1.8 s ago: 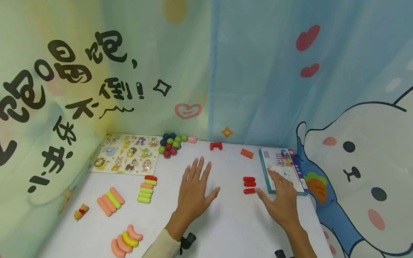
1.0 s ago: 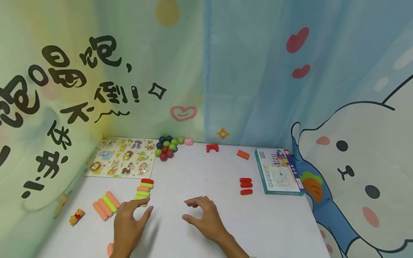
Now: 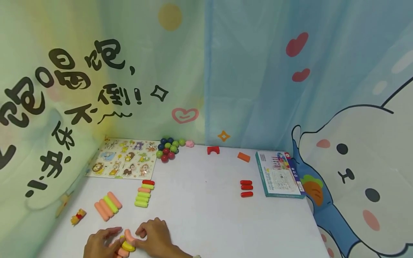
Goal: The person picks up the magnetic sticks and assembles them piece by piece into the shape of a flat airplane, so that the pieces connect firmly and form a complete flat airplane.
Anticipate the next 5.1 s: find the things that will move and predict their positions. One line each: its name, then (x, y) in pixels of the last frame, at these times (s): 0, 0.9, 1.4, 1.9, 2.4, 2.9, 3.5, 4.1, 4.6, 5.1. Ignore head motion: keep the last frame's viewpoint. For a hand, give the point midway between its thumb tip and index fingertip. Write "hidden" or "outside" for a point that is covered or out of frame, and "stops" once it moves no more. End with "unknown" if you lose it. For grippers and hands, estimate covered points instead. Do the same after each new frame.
pink curved magnetic stick: (130, 237) (139, 226) (166, 207) (168, 209) (172, 202) (170, 202) (170, 200) (167, 204) (169, 201) (169, 201)
yellow curved magnetic stick: (128, 246) (131, 240) (152, 233) (160, 228) (168, 219) (171, 219) stops
short red magnetic stick: (148, 182) (148, 182) (148, 182) (148, 182) (148, 182) (148, 182) (148, 182) (149, 181) (168, 184) (182, 195)
left hand: (132, 230) (136, 229) (157, 221) (167, 218) (173, 210) (173, 206) (176, 198) (173, 200) (177, 198) (176, 197)
right hand: (141, 234) (149, 226) (171, 203) (174, 203) (178, 198) (177, 197) (178, 182) (161, 182) (175, 183) (187, 194)

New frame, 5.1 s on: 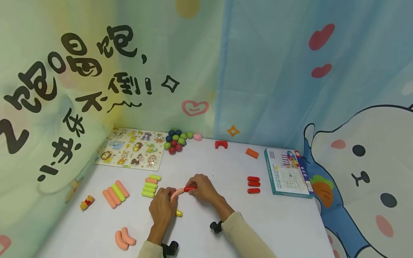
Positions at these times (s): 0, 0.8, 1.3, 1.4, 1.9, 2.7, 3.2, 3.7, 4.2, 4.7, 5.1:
pink curved magnetic stick: (176, 193) (175, 193) (173, 193) (173, 194) (168, 198) (171, 196) (173, 191) stops
yellow curved magnetic stick: (179, 213) (177, 213) (175, 213) (174, 214) (171, 217) (172, 216) (175, 210) (174, 209) (175, 211) stops
short lime green magnetic stick: (155, 177) (155, 177) (155, 177) (155, 177) (154, 178) (176, 177) (201, 187) (192, 207) (186, 211) stops
left hand: (182, 190) (182, 190) (179, 191) (178, 192) (176, 194) (176, 194) (178, 190) (181, 206) (184, 210) stops
right hand: (193, 188) (194, 185) (191, 189) (188, 188) (167, 178) (182, 175) (203, 185) (197, 204) (190, 210) (190, 190) (185, 163)

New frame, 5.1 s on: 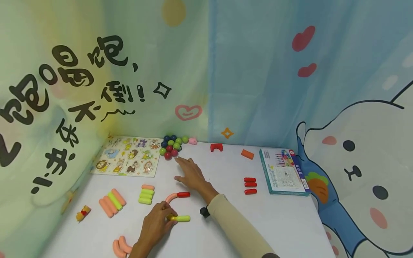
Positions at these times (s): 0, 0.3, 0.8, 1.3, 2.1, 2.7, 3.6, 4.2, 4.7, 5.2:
red magnetic ball: (174, 153) (175, 155) (176, 158) (183, 168) (195, 191) (192, 196) stops
red magnetic ball: (168, 156) (168, 156) (168, 156) (168, 156) (168, 156) (168, 156) (184, 166) (202, 179) (197, 215) (193, 220)
left hand: (183, 217) (183, 217) (183, 217) (185, 200) (190, 191) (187, 194) (187, 194) (189, 205) (192, 218) (192, 219)
right hand: (181, 167) (178, 160) (184, 162) (186, 167) (197, 189) (184, 169) (188, 166) (205, 178) (201, 213) (197, 218)

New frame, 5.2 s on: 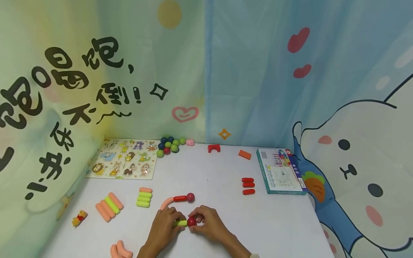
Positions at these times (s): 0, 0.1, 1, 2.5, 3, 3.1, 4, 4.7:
short pink magnetic stick: (145, 190) (145, 190) (148, 190) (190, 187) stops
green magnetic ball: (160, 153) (160, 153) (160, 153) (160, 153) (160, 153) (160, 153) (171, 165) (191, 177)
left hand: (190, 221) (191, 220) (155, 187) (195, 182) (188, 176) (182, 168) (180, 164) (198, 175)
right hand: (195, 219) (195, 220) (195, 194) (195, 194) (195, 195) (195, 195) (196, 185) (197, 184)

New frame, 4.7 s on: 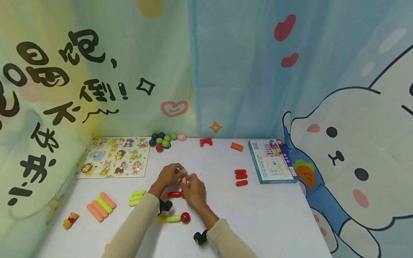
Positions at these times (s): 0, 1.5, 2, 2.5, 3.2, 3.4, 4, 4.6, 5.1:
pink curved magnetic stick: hidden hidden (117, 248) (126, 237) (153, 188) (166, 174) (173, 167) (175, 164) (175, 164)
left hand: (190, 170) (159, 193) (121, 232) (134, 227) (163, 185) (174, 171) (180, 165) (179, 163) (184, 171)
right hand: (190, 179) (189, 184) (188, 186) (188, 186) (188, 186) (188, 186) (188, 186) (190, 179) (184, 160)

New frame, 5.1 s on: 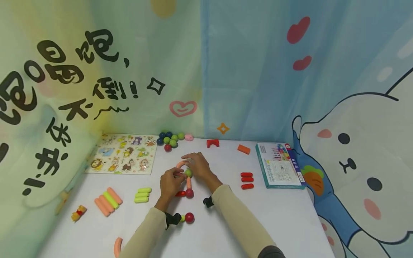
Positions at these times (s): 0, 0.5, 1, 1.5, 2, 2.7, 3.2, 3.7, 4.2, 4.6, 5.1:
pink curved magnetic stick: (181, 164) (195, 164) (194, 169) (190, 170) hidden hidden (191, 170) (193, 170) stops
green magnetic ball: (173, 143) (173, 143) (173, 143) (173, 143) (173, 143) (173, 143) (182, 151) (199, 156) (203, 167) stops
right hand: (191, 160) (200, 162) (198, 168) (194, 158) (184, 147) (183, 147) (189, 149) (202, 156) (207, 165) stops

